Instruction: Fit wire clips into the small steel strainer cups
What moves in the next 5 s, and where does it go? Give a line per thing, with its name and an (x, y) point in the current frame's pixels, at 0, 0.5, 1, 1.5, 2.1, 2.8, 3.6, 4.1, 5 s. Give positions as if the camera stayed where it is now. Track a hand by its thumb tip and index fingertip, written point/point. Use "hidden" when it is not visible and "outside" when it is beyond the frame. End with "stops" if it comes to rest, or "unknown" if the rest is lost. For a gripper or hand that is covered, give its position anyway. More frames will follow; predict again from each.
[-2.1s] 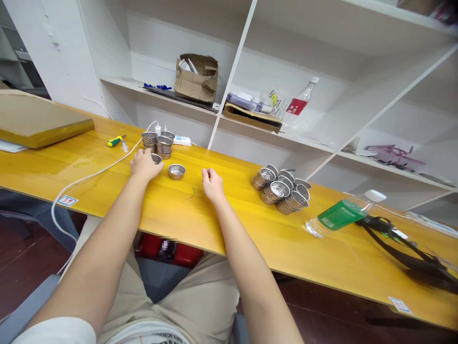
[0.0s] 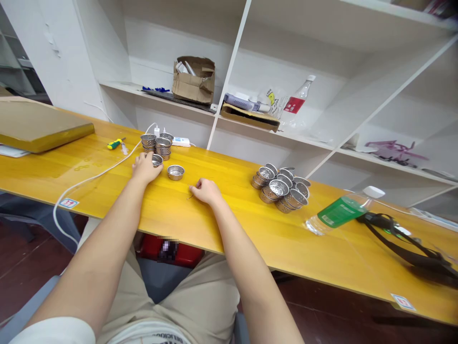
small steel strainer cup: (175, 173) (175, 173) (178, 173) (184, 173) (188, 179) (193, 180) (194, 186) (193, 183) (195, 181)
thin wire clip: (191, 194) (192, 194) (195, 188) (198, 182) (199, 179) hidden hidden hidden hidden
left hand: (163, 165)/(156, 155) (163, 166)/(155, 154) (186, 175)/(184, 162) (187, 180)/(189, 172) (192, 186)/(191, 168) (196, 189)/(198, 170) (198, 195)/(199, 182) (198, 191)/(198, 177) (200, 189)/(201, 172)
right hand: (191, 187)/(196, 188) (194, 190)/(195, 192) (196, 191)/(196, 191) (201, 176)/(198, 175) (202, 167)/(202, 177) (202, 170)/(203, 177) (196, 177)/(202, 182) (194, 174)/(200, 181) (198, 178)/(205, 181)

